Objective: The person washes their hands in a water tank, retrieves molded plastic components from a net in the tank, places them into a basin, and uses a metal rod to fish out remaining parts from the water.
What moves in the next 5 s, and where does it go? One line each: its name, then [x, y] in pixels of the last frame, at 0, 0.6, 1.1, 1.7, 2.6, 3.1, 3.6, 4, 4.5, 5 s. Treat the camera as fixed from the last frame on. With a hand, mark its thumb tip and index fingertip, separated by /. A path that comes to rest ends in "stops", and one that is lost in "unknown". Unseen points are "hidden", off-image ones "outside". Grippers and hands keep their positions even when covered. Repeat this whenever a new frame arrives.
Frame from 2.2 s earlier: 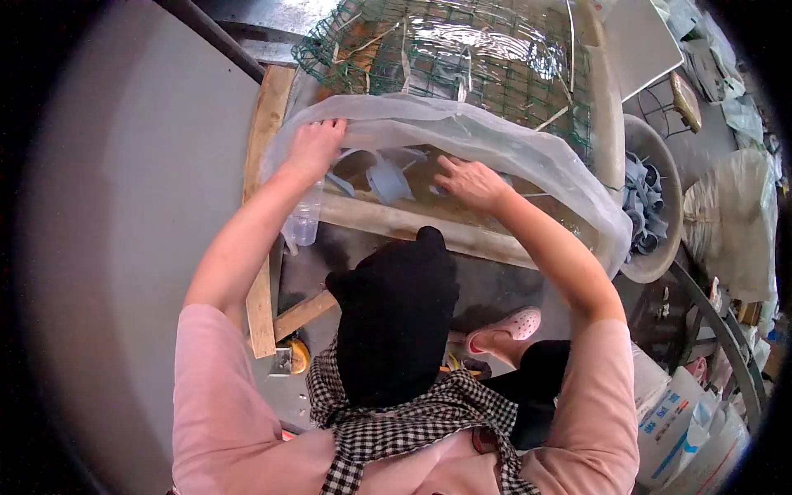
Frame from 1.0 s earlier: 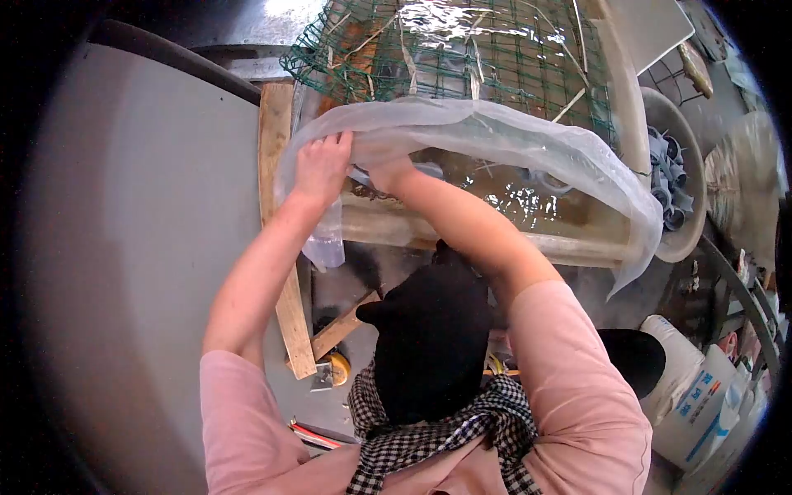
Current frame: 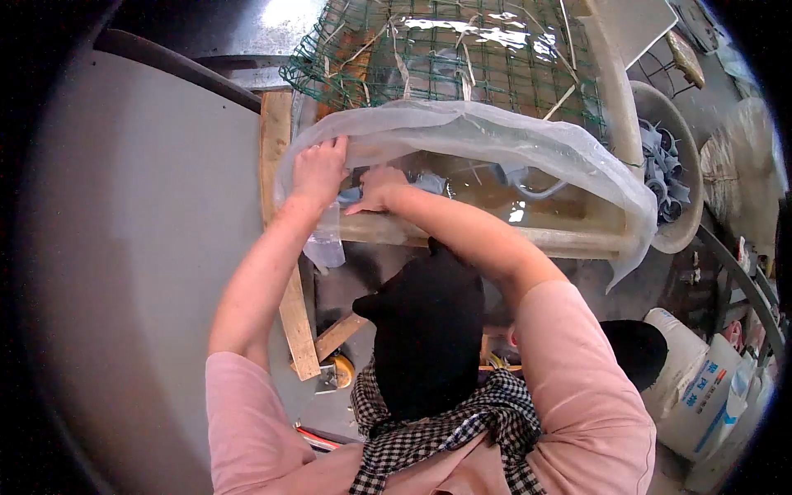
white mesh net: [464, 126] [470, 125] [476, 123] [476, 119] [486, 144] [486, 144] [486, 144] [486, 144] [503, 157] [506, 197]
bunch of gray molded plastic parts: [390, 188] [402, 195] [495, 205] [569, 200] [714, 192] [725, 166] [687, 175] hidden hidden hidden
left hand: [343, 171]/[340, 143] [345, 173]/[343, 141] [351, 175]/[350, 144] [375, 181]/[368, 157] [703, 158]/[682, 158] [435, 209]/[411, 211] [461, 190]/[428, 168] [454, 188]/[432, 184] [408, 214]/[401, 189] [382, 260]/[385, 240]
right hand: [355, 214]/[371, 184] [429, 212]/[418, 185] [523, 228]/[512, 205] [592, 234]/[587, 212] [681, 176]/[677, 162] [722, 139]/[729, 147] [556, 208]/[554, 196] [511, 185]/[512, 164] [565, 182]/[570, 162] [626, 238]/[620, 220]

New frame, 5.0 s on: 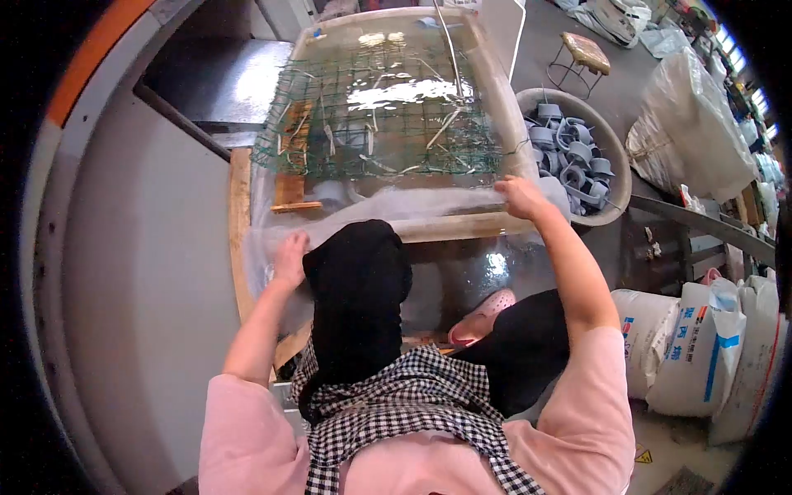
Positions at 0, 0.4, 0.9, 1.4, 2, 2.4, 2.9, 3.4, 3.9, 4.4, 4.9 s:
white mesh net: [408, 204] [407, 228] [404, 238] [403, 242] [405, 242] [407, 250] stops
green wire grid: [377, 118] [377, 118] [377, 118] [377, 118] [377, 118] [380, 129] [386, 131] [391, 152] [383, 155] stops
left hand: [306, 252]/[307, 236] [325, 260]/[326, 253] [289, 206]/[288, 200] [286, 219]/[282, 216] [294, 218]/[283, 219] [270, 160]/[259, 163] [260, 168]/[260, 167] [274, 208]/[275, 211] [272, 215]/[272, 224] [265, 213]/[260, 210] [277, 222]/[267, 219]
right hand: [509, 202]/[498, 188] [505, 246]/[501, 228] [474, 260]/[487, 246] [483, 248]/[485, 246] [471, 258]/[478, 248] [493, 183]/[493, 164] [521, 149]/[520, 142] [518, 181]/[522, 184] [470, 193]/[475, 176] stops

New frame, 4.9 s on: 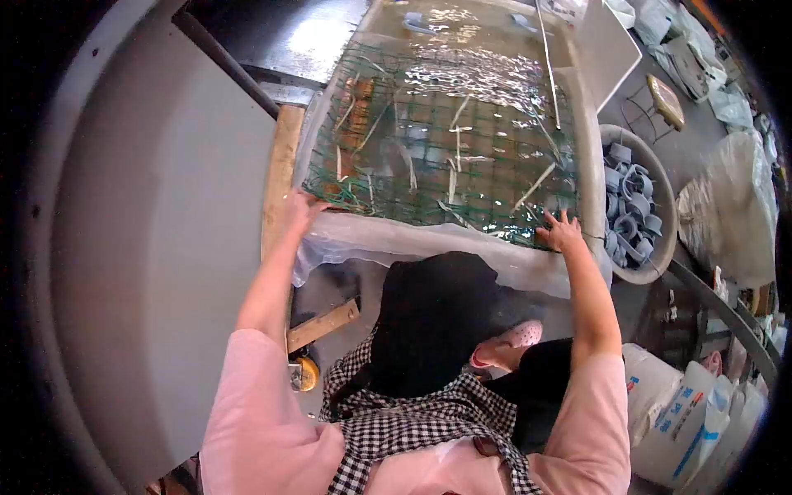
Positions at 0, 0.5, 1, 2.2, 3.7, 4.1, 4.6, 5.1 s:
green wire grid: [448, 155] [462, 139] stops
left hand: [324, 206]/[312, 199] [318, 204]/[315, 179] [394, 192]/[383, 184] [740, 304]/[727, 310] [759, 151]/[758, 157] [741, 128]/[742, 134] [714, 94]/[714, 98] [707, 47]/[707, 50]
right hand: [537, 229]/[545, 209] [543, 227]/[548, 210] [659, 192]/[649, 181] unknown

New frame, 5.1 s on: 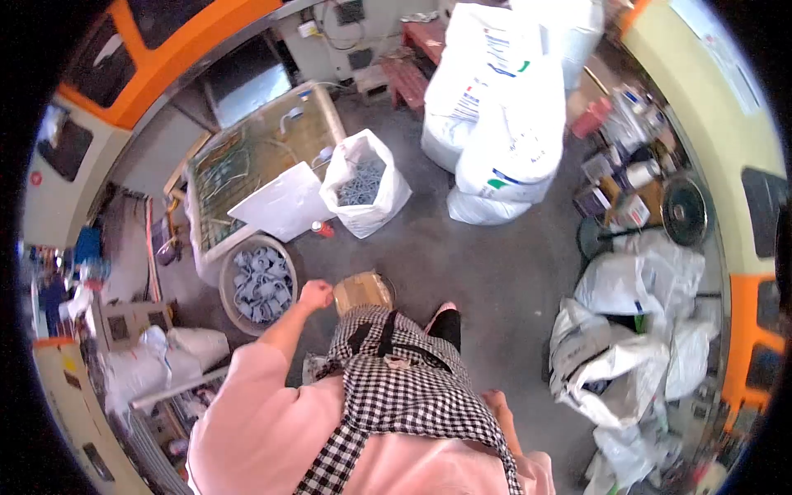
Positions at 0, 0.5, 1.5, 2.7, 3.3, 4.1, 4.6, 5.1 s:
long metal rod: hidden hidden [305, 186] [356, 111] [346, 122] [330, 135] [313, 123] [303, 138]
gray plastic ring with curved handle: [292, 116] [292, 116] [292, 116] [285, 106] [284, 108] [263, 123] [259, 131] [261, 153]
left hand: [330, 291]/[332, 294] [342, 358]/[348, 362] [374, 270]/[380, 273] [351, 225]/[357, 228] [349, 216]/[355, 220] [355, 219]/[361, 222] [354, 211]/[360, 213] [358, 212]/[363, 215]
right hand: [485, 392]/[489, 390] [493, 215]/[497, 209] [339, 128]/[339, 127] [370, 76]/[368, 76] [349, 98]/[351, 99] [338, 102]/[336, 103] [320, 98]/[320, 98] [312, 103]/[311, 104]

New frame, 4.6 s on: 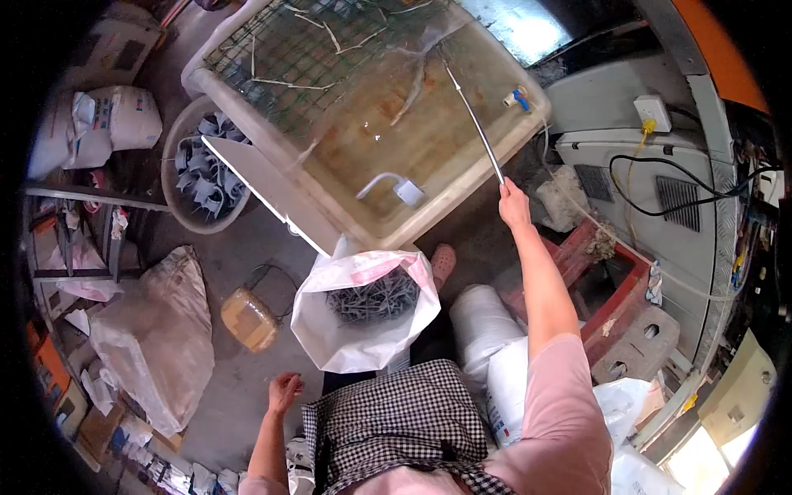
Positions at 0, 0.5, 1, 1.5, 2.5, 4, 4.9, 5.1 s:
long metal rod: [474, 120] [440, 116] [476, 264] [483, 259] [445, 210] [375, 137] [341, 147] [322, 133]
gray plastic ring with curved handle: [428, 40] [384, 64] hidden hidden hidden hidden hidden hidden
gray plastic ring with curved handle: [403, 189] [403, 189] [403, 189] [414, 176] [382, 135] [327, 82] hidden hidden
left hand: [296, 376]/[299, 376] [296, 381]/[299, 381] [302, 380]/[305, 380] [300, 380]/[304, 380] [307, 382]/[310, 380] [311, 373]/[315, 373] [320, 366]/[324, 366] [320, 366]/[324, 366]
right hand: [504, 186]/[505, 178] [485, 180]/[485, 171] [587, 343]/[584, 326] [554, 339]/[553, 323] [514, 290]/[515, 279] [426, 190]/[427, 181] [399, 183]/[400, 176] [372, 168]/[372, 162]

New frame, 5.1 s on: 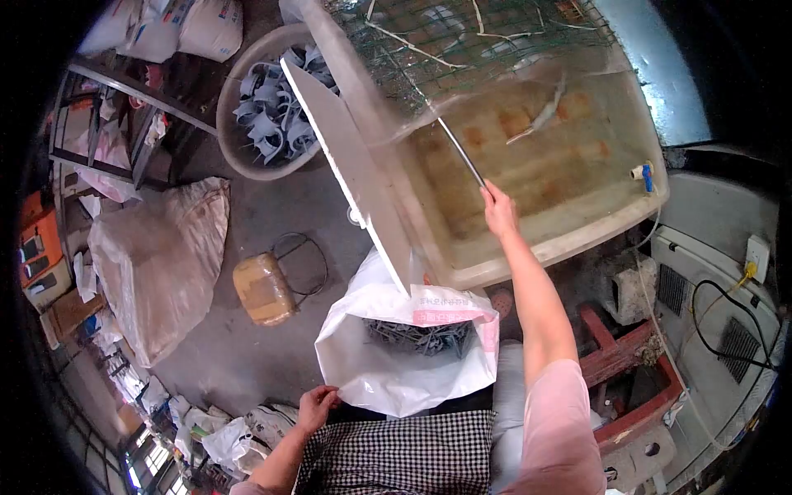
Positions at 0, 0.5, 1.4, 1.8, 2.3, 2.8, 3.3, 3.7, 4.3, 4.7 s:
long metal rod: [439, 120] [456, 141] [570, 154] [539, 79] [546, 116] [528, 168] [491, 112] [540, 160] [546, 76] [542, 57]
left hand: [333, 393]/[336, 392] [331, 391]/[336, 391] [370, 395]/[372, 394] [368, 393]/[372, 393] [367, 391]/[372, 390] [354, 403]/[357, 403] [355, 402]/[358, 402] [345, 400]/[351, 400] [370, 374]/[375, 373] [374, 372]/[376, 372]
right hand: [485, 190]/[485, 181] [516, 253]/[516, 240] [581, 233]/[581, 225] [555, 150]/[555, 145] [568, 236]/[573, 221] [575, 283]/[576, 271] [529, 208]/[531, 198] [571, 288]/[575, 275] [564, 140]/[565, 134] [560, 108]/[561, 101]

